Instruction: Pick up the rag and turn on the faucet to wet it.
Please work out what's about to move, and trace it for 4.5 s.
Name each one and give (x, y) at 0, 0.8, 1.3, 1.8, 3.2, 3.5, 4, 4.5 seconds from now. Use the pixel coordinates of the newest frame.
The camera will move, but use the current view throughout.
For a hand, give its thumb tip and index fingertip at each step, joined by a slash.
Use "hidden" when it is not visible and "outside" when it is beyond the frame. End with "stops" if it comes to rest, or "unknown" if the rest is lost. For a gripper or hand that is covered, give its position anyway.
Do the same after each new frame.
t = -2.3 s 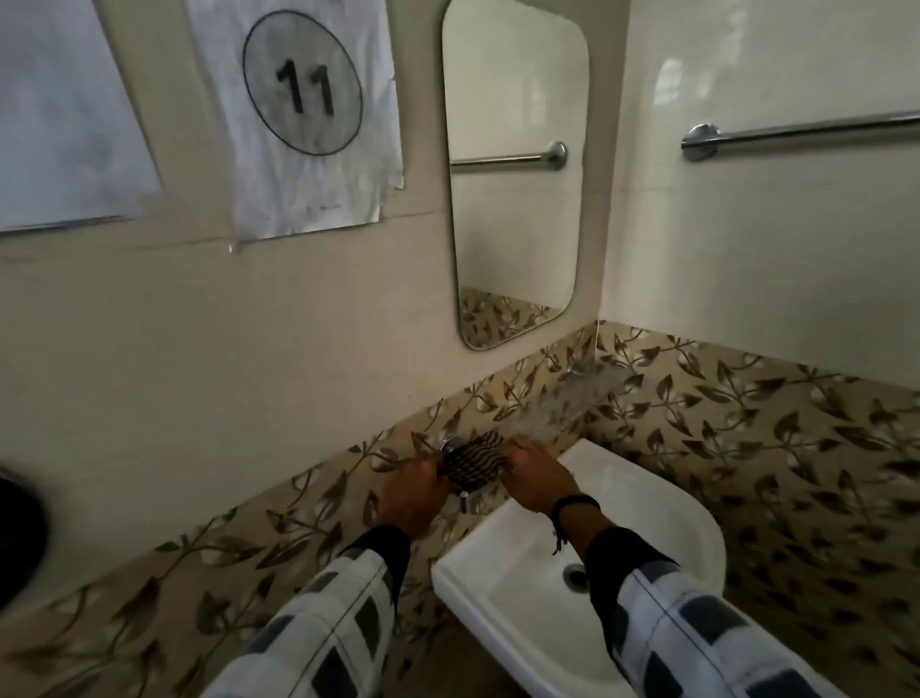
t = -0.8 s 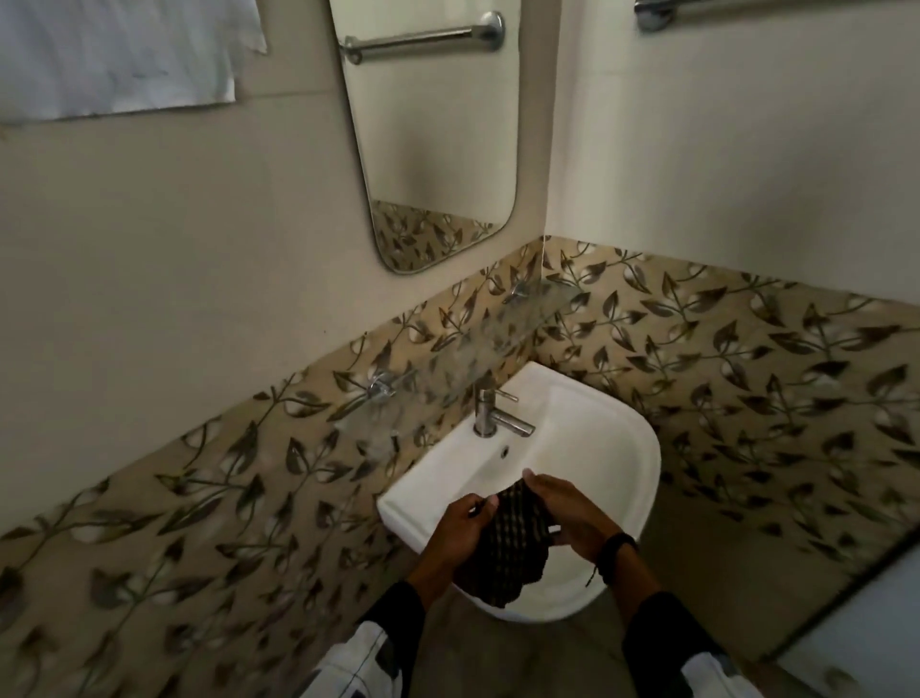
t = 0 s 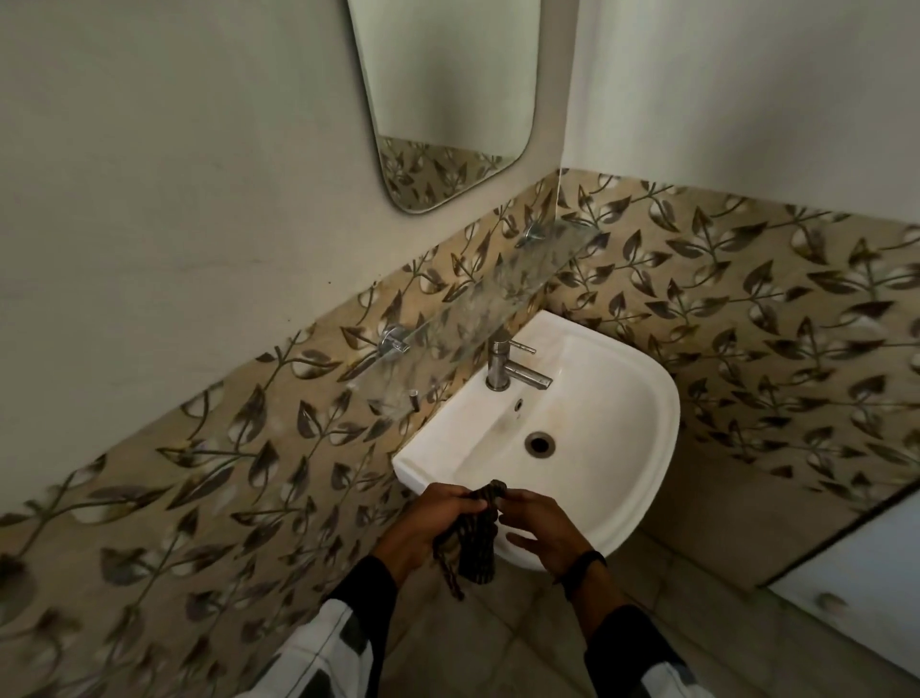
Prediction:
dark checked rag: (473, 535) (493, 478) (487, 428) (457, 397) (477, 390) stops
left hand: (485, 507)/(487, 504) (465, 463)/(468, 458) (476, 437)/(470, 408) (480, 412)/(480, 381) (498, 404)/(480, 375) (498, 405)/(480, 376) (502, 405)/(481, 370) (498, 410)/(475, 381)
right hand: (497, 503)/(495, 498) (505, 444)/(508, 442) (497, 465)/(498, 464) (527, 504)/(524, 501) (539, 396)/(535, 365) (534, 393)/(533, 371) (540, 384)/(536, 369) (539, 382)/(536, 371)

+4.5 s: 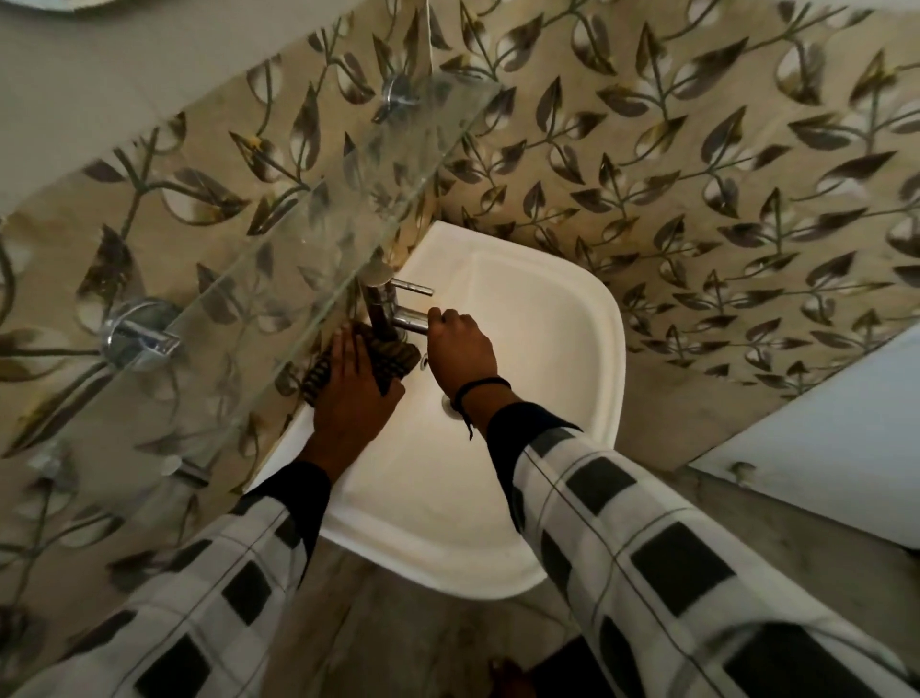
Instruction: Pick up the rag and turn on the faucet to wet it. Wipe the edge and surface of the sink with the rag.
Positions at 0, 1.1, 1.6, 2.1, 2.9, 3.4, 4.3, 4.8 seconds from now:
dark checked rag: (356, 363) (366, 355) (365, 353) (370, 380) (362, 363) (368, 355) (365, 364) (378, 389)
left hand: (396, 380)/(356, 343) (398, 362)/(362, 327) (388, 360)/(362, 326) (395, 394)/(375, 356) (392, 370)/(361, 338) (395, 365)/(366, 322) (389, 375)/(361, 339) (402, 399)/(398, 355)

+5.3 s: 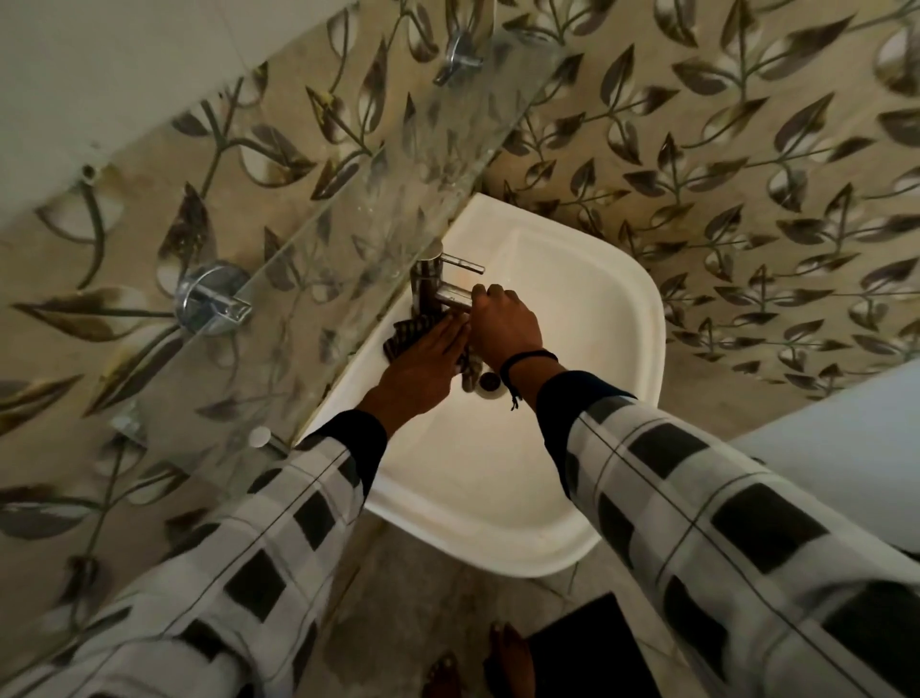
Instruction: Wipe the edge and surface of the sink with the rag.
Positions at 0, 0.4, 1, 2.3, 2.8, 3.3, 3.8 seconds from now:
dark checked rag: (427, 343) (372, 399) (373, 390) (386, 392) (340, 454) (370, 475) (327, 451)
left hand: (452, 358)/(461, 320) (391, 419)/(381, 373) (397, 412)/(383, 370) (394, 410)/(393, 367) (366, 469)/(342, 426) (391, 497)/(379, 446) (342, 466)/(323, 421)

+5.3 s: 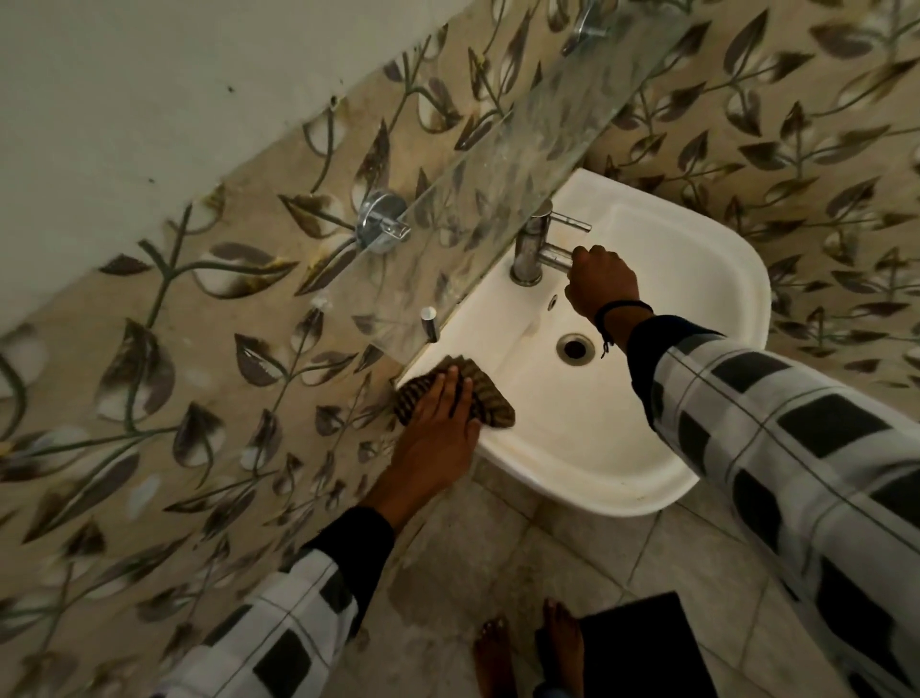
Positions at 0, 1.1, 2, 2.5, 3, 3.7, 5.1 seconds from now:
dark checked rag: (454, 394) (462, 384) (485, 422) (508, 438) (549, 460) (504, 431) (554, 457)
left hand: (472, 416)/(461, 372) (436, 330)/(432, 324) (466, 355)/(467, 343) (466, 358)/(462, 344) (477, 363)/(464, 338) stops
right hand: (576, 281)/(583, 263) (446, 402)/(449, 371) (484, 409)/(501, 381) (509, 429)/(514, 412) (552, 455)/(551, 439) (502, 425)/(505, 403) (528, 465)/(537, 443)

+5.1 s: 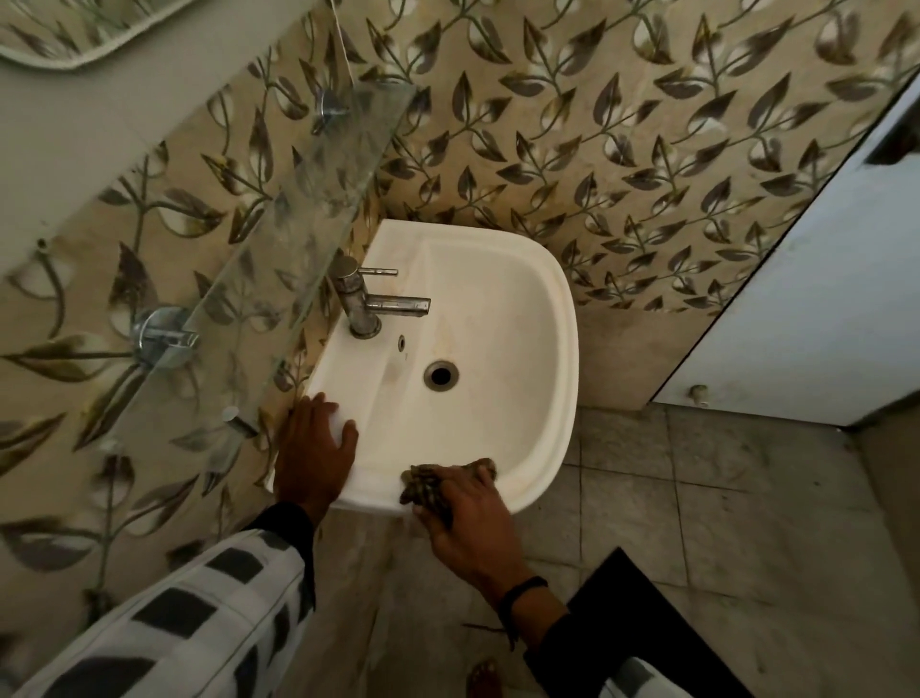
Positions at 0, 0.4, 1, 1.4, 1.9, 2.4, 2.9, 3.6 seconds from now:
dark checked rag: (441, 485) (482, 483) (470, 484) (442, 488) (402, 482) (457, 493) (407, 488) (525, 476)
right hand: (419, 505)/(424, 479) (459, 490)/(459, 492) (453, 488)/(455, 497) (429, 495)/(431, 489) (389, 521)/(390, 493) (449, 529)/(441, 491) (402, 533)/(388, 486) (522, 500)/(518, 490)

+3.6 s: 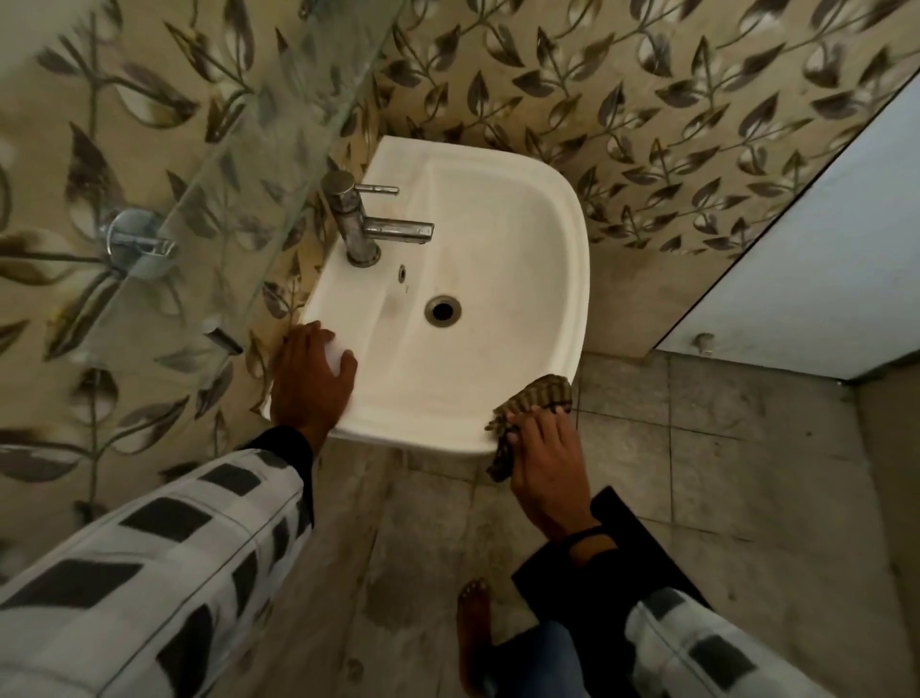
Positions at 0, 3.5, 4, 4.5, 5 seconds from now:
dark checked rag: (526, 412) (569, 325) (569, 319) (572, 299) (569, 318)
left hand: (346, 355)/(327, 340) (345, 356)/(327, 340) (450, 217)/(447, 199) (454, 225)/(442, 222) (458, 230)/(443, 229)
right hand: (522, 434)/(518, 426) (566, 328)/(575, 318) (568, 328)/(593, 308) (570, 311)/(592, 285) (560, 321)/(594, 297)

